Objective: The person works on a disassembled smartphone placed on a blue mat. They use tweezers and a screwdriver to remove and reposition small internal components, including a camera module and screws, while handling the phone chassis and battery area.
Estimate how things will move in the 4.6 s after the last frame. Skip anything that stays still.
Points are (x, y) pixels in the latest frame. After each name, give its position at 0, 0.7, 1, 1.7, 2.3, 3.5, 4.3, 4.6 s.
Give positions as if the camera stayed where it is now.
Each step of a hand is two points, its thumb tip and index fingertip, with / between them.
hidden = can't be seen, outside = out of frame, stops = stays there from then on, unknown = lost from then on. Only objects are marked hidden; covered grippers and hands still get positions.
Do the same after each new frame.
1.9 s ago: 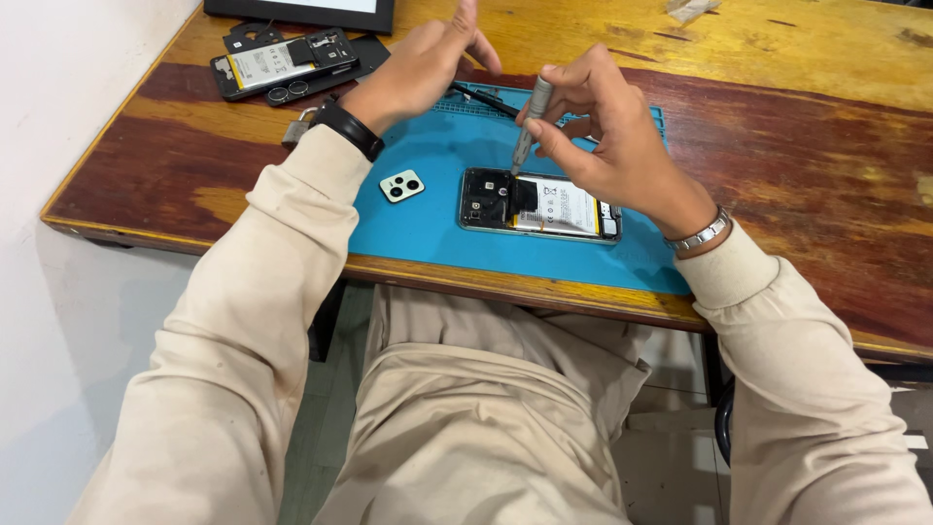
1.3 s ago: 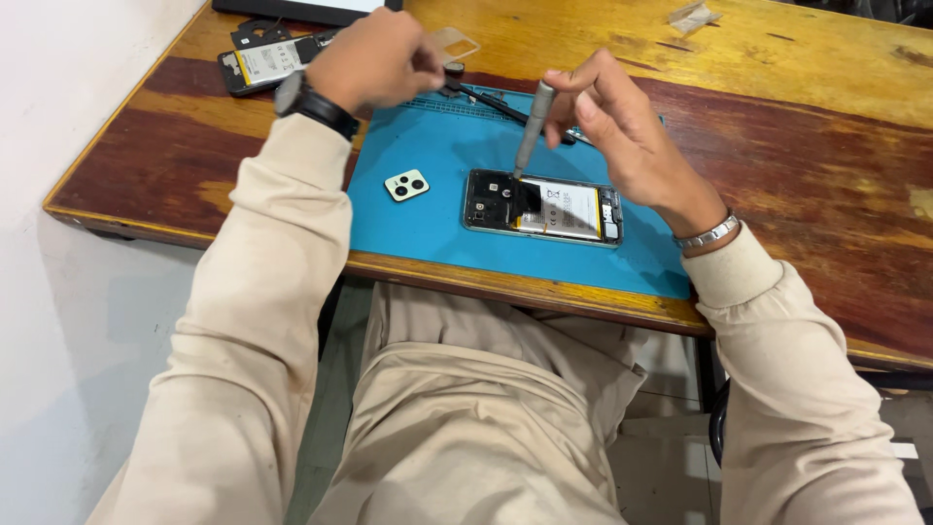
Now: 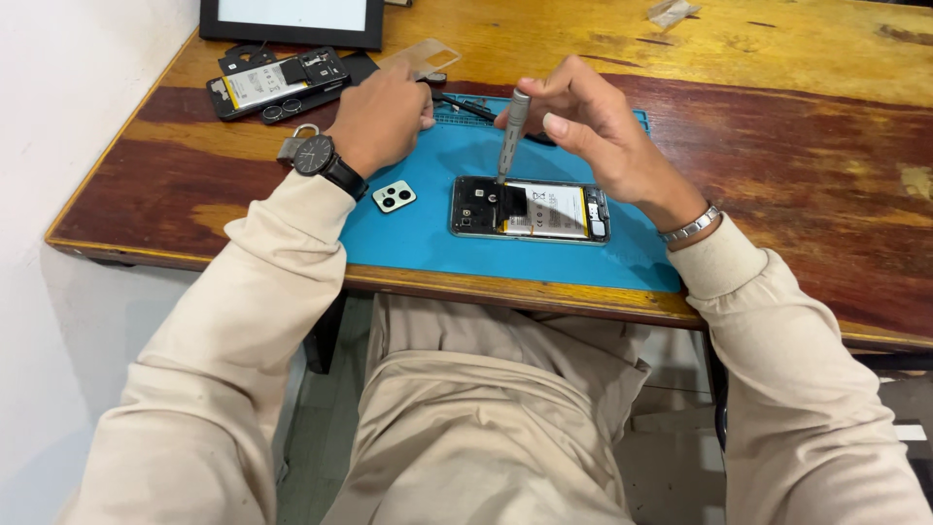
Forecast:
silver precision screwdriver: (513, 134) (518, 129) (611, 51) stops
left hand: (425, 122)/(419, 121) (501, 46)/(481, 70) (535, 80)/(534, 99) (535, 72)/(539, 110) stops
right hand: (548, 122)/(534, 105) (525, 128)/(541, 82) (614, 50)/(652, 10) (619, 45)/(670, 19) (611, 45)/(664, 15) stops

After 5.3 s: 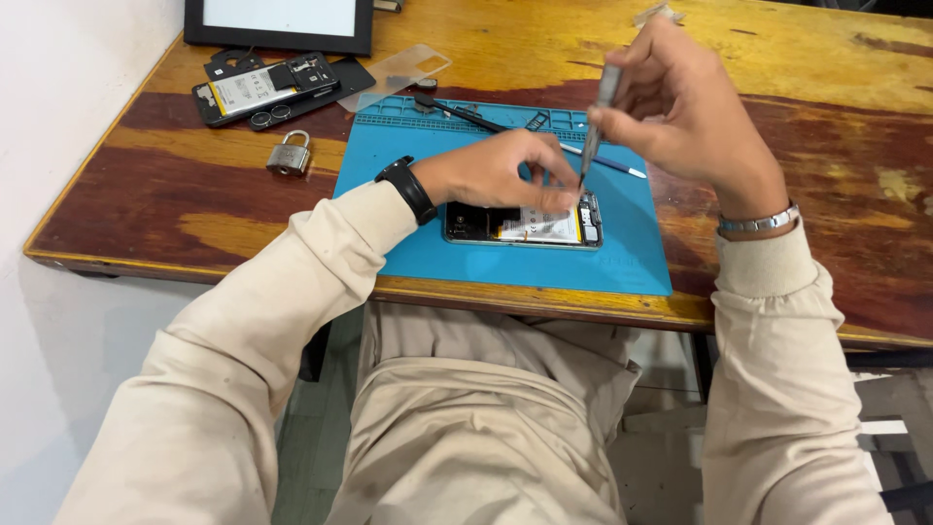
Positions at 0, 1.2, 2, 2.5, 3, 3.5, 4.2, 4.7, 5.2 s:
silver precision screwdriver: (598, 122) (603, 163) (600, 166) (597, 165) (600, 170) (601, 177) (602, 160) (590, 77) (631, 59)
long black hand tool: (478, 120) (478, 120) (478, 120) (478, 120) (478, 120) (478, 120) (478, 120) (476, 130) (476, 95)
left hand: (567, 211)/(570, 198) (558, 265)/(573, 217) (552, 289)/(568, 216) (560, 285)/(569, 218) (569, 277)/(588, 219) (565, 273)/(590, 223) (545, 74)/(563, 82) (460, 127)/(455, 102) (463, 96)/(449, 86)
right hand: (600, 113)/(622, 73) (604, 156)/(629, 118) (611, 174)/(635, 136) (622, 183)/(630, 129) (620, 188)/(628, 139) (603, 180)/(620, 140) (606, 163)/(631, 123) (585, 78)/(578, 27) (623, 59)/(622, 8)

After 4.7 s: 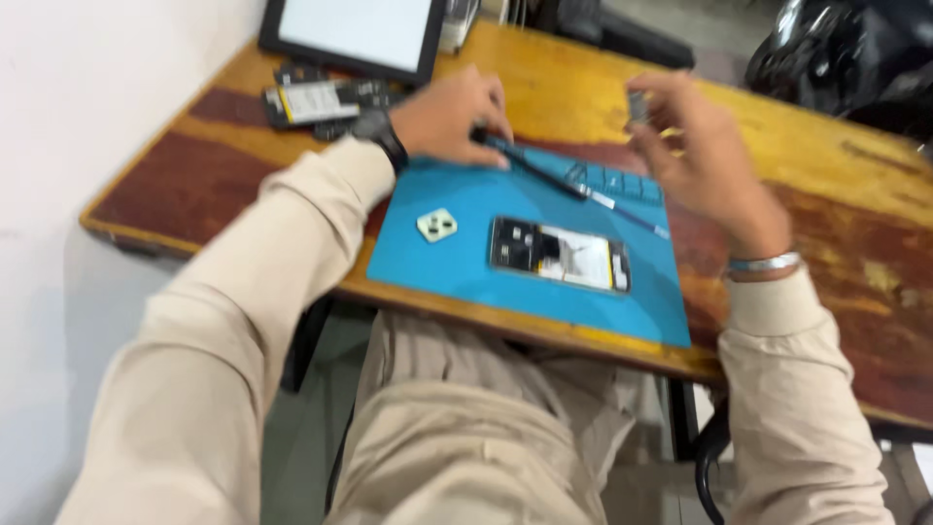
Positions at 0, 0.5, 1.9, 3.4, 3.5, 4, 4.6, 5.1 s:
silver precision screwdriver: (640, 131) (671, 120) (654, 127) hidden hidden hidden hidden (581, 173)
blue-handled scalpel: (622, 210) (622, 210) (622, 210) (630, 157) (632, 156) (627, 182) (619, 189) (627, 191)
long black hand tool: (528, 163) (524, 131) (547, 129) stops
left hand: (505, 158)/(503, 135) (507, 130)/(494, 120) (520, 167)/(519, 163) (504, 150)/(518, 153) (503, 157)/(518, 159) (512, 163)/(512, 158) (514, 158)/(513, 155) (513, 168)/(514, 161)
right hand: (634, 132)/(637, 87) (663, 119)/(669, 75) (648, 120)/(659, 75) (608, 163)/(607, 150) (609, 164)/(608, 147) (595, 180)/(591, 171) (595, 192)/(584, 183) (558, 179)/(557, 164)

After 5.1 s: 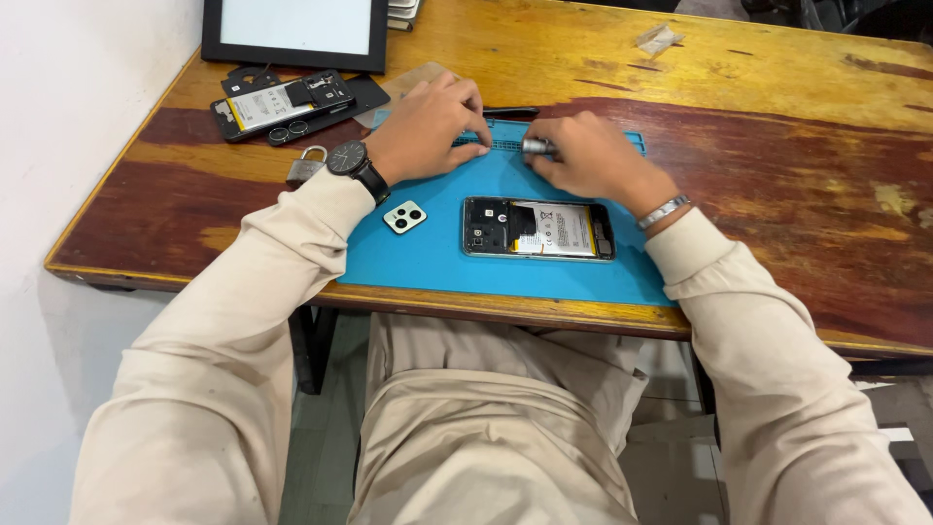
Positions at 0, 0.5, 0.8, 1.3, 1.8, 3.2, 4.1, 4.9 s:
silver precision screwdriver: (554, 149) (540, 146) (552, 122) (575, 70) (586, 69) (674, 88) (618, 148) (618, 157)
left hand: (483, 153)/(483, 146) (484, 132)/(483, 128) (489, 98)/(483, 105) (498, 105)/(490, 118) (504, 108)/(496, 125) (615, 138)/(608, 162) (576, 211)/(595, 213) (493, 134)/(516, 131)
right hand: (531, 159)/(529, 142) (525, 155)/(531, 143) (542, 135)/(534, 111) (566, 71)/(613, 42) (571, 75)/(623, 52) (669, 70)/(727, 45) (607, 145)/(637, 102) (634, 123)/(635, 119)

